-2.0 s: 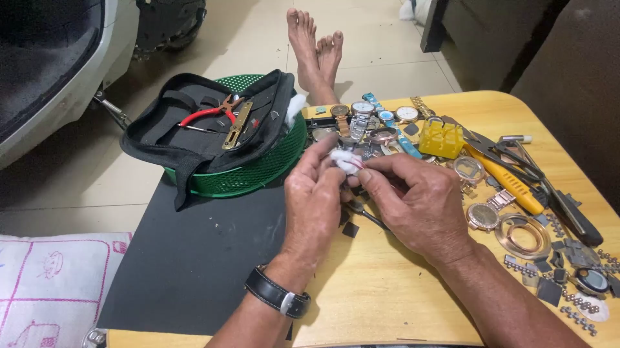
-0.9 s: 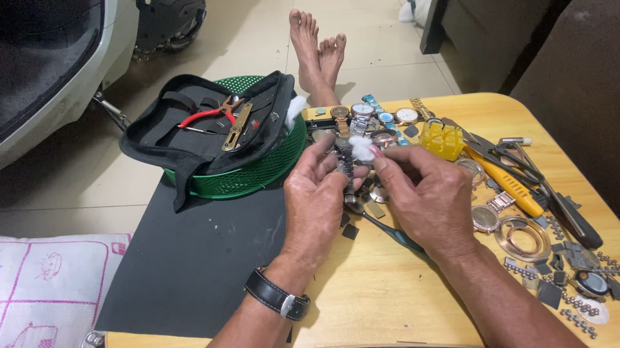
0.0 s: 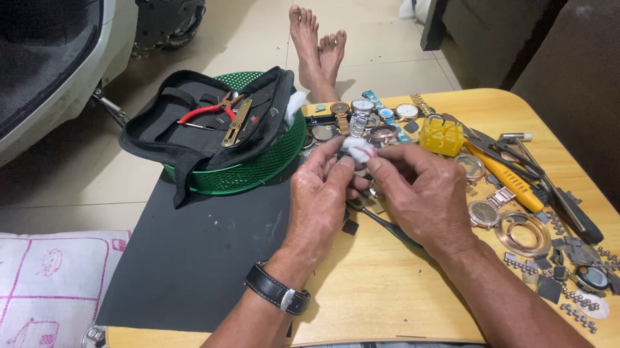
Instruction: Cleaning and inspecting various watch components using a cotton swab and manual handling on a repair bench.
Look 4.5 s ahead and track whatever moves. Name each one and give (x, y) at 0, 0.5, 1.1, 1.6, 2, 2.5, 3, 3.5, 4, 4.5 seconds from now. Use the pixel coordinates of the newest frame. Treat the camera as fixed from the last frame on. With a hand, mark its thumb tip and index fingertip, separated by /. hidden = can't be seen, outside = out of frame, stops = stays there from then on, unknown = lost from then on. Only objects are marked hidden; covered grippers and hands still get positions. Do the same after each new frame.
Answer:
white cotton wad: (357, 148) (355, 151) (346, 148) (350, 148) (345, 151) (347, 149) (355, 146) (359, 139) (351, 147) (345, 155)
pink tweezers: (372, 155) (368, 157) (375, 149) (363, 159) (362, 157) (363, 157) (371, 154) (373, 147) (367, 155) (360, 162)
small dark metal-band wristwatch: (349, 158) (347, 161) (346, 165) (353, 174) (349, 173) (347, 168) (352, 163) (352, 153) (352, 166) (349, 171)
left hand: (345, 162)/(344, 141) (354, 165)/(351, 141) (331, 145)/(339, 137) (346, 149)/(354, 150) (334, 148)/(351, 157) (337, 146)/(349, 163) (336, 157)/(347, 143) (341, 165)/(332, 130) (331, 161)/(332, 139) (328, 171)/(319, 131)
right hand: (379, 158)/(380, 155) (372, 162)/(372, 159) (383, 156)/(382, 152) (367, 164)/(367, 158) (369, 165)/(370, 156) (366, 168)/(365, 157) (380, 159)/(377, 155) (383, 153)/(380, 150) (375, 163)/(373, 158) (369, 168)/(367, 164)

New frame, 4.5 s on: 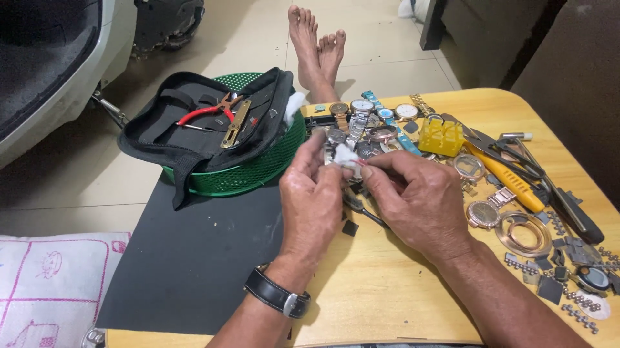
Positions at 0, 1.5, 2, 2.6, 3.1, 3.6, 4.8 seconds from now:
white cotton wad: (345, 156) (363, 149) (363, 143) (356, 148) (375, 131) (345, 156) (348, 151)
pink tweezers: (360, 162) (373, 155) (377, 150) (370, 154) (390, 140) (361, 164) (364, 161)
small dark metal-band wristwatch: (349, 172) (358, 161) (358, 160) (352, 167) (339, 150) (332, 164) (345, 165)
left hand: (328, 172)/(319, 132) (347, 156)/(348, 151) (345, 154)/(345, 148) (337, 150)/(353, 154) (325, 149)/(345, 162) (317, 154)/(335, 142) (333, 151)/(347, 155)
right hand: (369, 169)/(368, 165) (382, 161)/(380, 157) (385, 156)/(384, 152) (378, 160)/(377, 157) (397, 148)/(397, 145) (371, 171)/(368, 168) (371, 167)/(371, 163)

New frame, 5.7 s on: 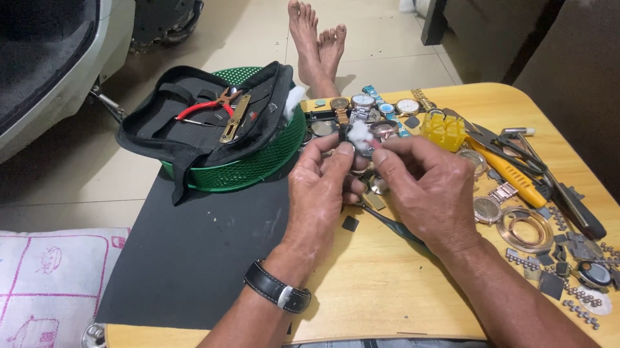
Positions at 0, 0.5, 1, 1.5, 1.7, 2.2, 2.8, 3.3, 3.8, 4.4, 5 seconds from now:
white cotton wad: (359, 133) (369, 123) (350, 142) (345, 150) (358, 139) (353, 140) (357, 136) (363, 134) (359, 138) (342, 156) (349, 150)
pink tweezers: (375, 144) (384, 137) (367, 149) (363, 157) (376, 146) (370, 147) (373, 145) (378, 144) (376, 147) (358, 161) (365, 156)
small dark metal-band wristwatch: (349, 142) (350, 144) (348, 155) (350, 164) (348, 152) (351, 155) (350, 152) (352, 149) (349, 153) (345, 168) (352, 164)
left hand: (347, 147)/(348, 138) (353, 155)/(345, 134) (351, 159)/(345, 147) (349, 163)/(342, 144) (351, 162)/(343, 145) (351, 163)/(343, 145) (351, 164)/(343, 139) (347, 158)/(346, 138) (346, 157)/(336, 136) (345, 173)/(326, 130) (346, 170)/(322, 132)
right hand: (383, 151)/(382, 149) (393, 143)/(392, 143) (374, 155)/(373, 153) (370, 162)/(368, 159) (385, 152)/(383, 151) (380, 155)/(380, 152) (381, 152)/(382, 149) (385, 152)/(386, 148) (385, 155)/(383, 153) (370, 167)/(366, 166) (376, 164)/(373, 160)

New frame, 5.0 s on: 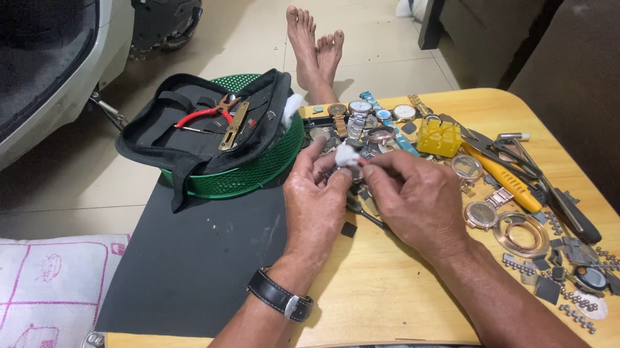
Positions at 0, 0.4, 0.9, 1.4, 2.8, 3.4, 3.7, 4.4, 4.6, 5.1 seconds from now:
white cotton wad: (346, 156) (360, 144) (368, 142) (363, 141) (365, 139) (361, 142) (358, 138) (345, 147) (349, 149) (359, 147)
pink tweezers: (362, 161) (377, 152) (381, 151) (378, 151) (378, 150) (379, 153) (374, 151) (362, 166) (367, 163) (377, 154)
small dark metal-band wristwatch: (349, 170) (347, 161) (345, 156) (344, 158) (346, 143) (360, 155) (364, 155) (348, 177) (349, 177) (352, 158)
left hand: (343, 176)/(320, 138) (342, 173)/(319, 138) (339, 172)/(316, 136) (339, 177)/(323, 133) (354, 162)/(340, 134) (363, 174)/(351, 150) (359, 153)/(348, 142) (346, 152)/(347, 147) (350, 154)/(354, 151) (347, 166)/(338, 142)
right hand: (373, 170)/(370, 166) (384, 162)/(386, 154) (391, 159)/(391, 153) (389, 161)/(389, 155) (388, 158)/(386, 156) (386, 165)/(387, 157) (384, 158)/(383, 156) (369, 166)/(372, 159) (374, 168)/(372, 161) (383, 161)/(383, 158)

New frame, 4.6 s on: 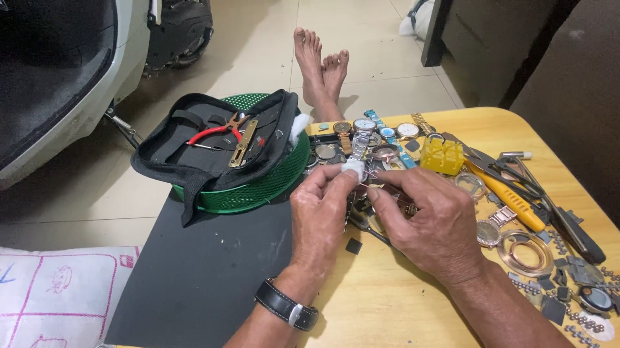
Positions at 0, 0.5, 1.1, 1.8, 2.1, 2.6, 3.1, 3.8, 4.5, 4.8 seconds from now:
white cotton wad: (354, 168) (363, 166) (370, 158) (367, 166) (369, 162) (361, 164) (358, 163) (359, 166) (348, 177) (356, 172)
pink tweezers: (371, 182) (380, 173) (386, 166) (381, 173) (383, 168) (378, 170) (374, 171) (375, 172) (365, 184) (372, 178)
small dark metal-band wristwatch: (354, 194) (356, 176) (355, 169) (352, 167) (355, 169) (358, 178) (360, 179) (362, 181) (355, 191) (359, 187)
left hand: (355, 173)/(358, 170) (352, 184)/(343, 160) (353, 184)/(340, 156) (353, 178)/(346, 160) (355, 182)/(344, 160) (365, 187)/(354, 172) (367, 192)/(360, 177) (365, 194)/(344, 161) (350, 189)/(338, 158) (351, 191)/(335, 156)
right hand: (378, 187)/(376, 180) (387, 180)/(387, 176) (394, 174)/(393, 171) (391, 181)/(388, 178) (394, 175)/(391, 172) (388, 176)/(384, 173) (381, 178)/(380, 174) (386, 177)/(382, 176) (374, 191)/(371, 188) (385, 185)/(382, 183)

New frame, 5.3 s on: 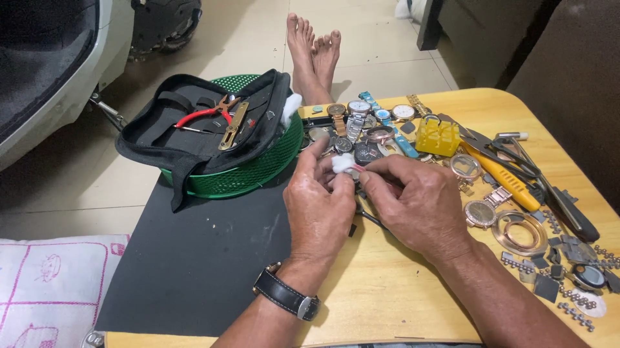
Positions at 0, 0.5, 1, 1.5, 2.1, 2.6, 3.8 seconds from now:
white cotton wad: (343, 162) (362, 144) (353, 153) (364, 140) (353, 154) stops
pink tweezers: (359, 168) (378, 151) (369, 159) (381, 149) (369, 161) (372, 161) (365, 166)
small dark metal-band wristwatch: (351, 175) (353, 156) (350, 168) (354, 152) (358, 166) (351, 164) hidden
left hand: (343, 178)/(326, 137) (349, 181)/(341, 138) (345, 173)/(328, 133) (356, 178)/(347, 138) (356, 173)/(346, 145) (356, 171)/(341, 145) (351, 156)/(350, 151)
right hand: (372, 173)/(370, 169) (385, 160)/(387, 153) (379, 167)/(378, 164) (386, 159)/(388, 153) (380, 168)/(378, 165) (383, 167)/(381, 165) (371, 175)/(369, 170)

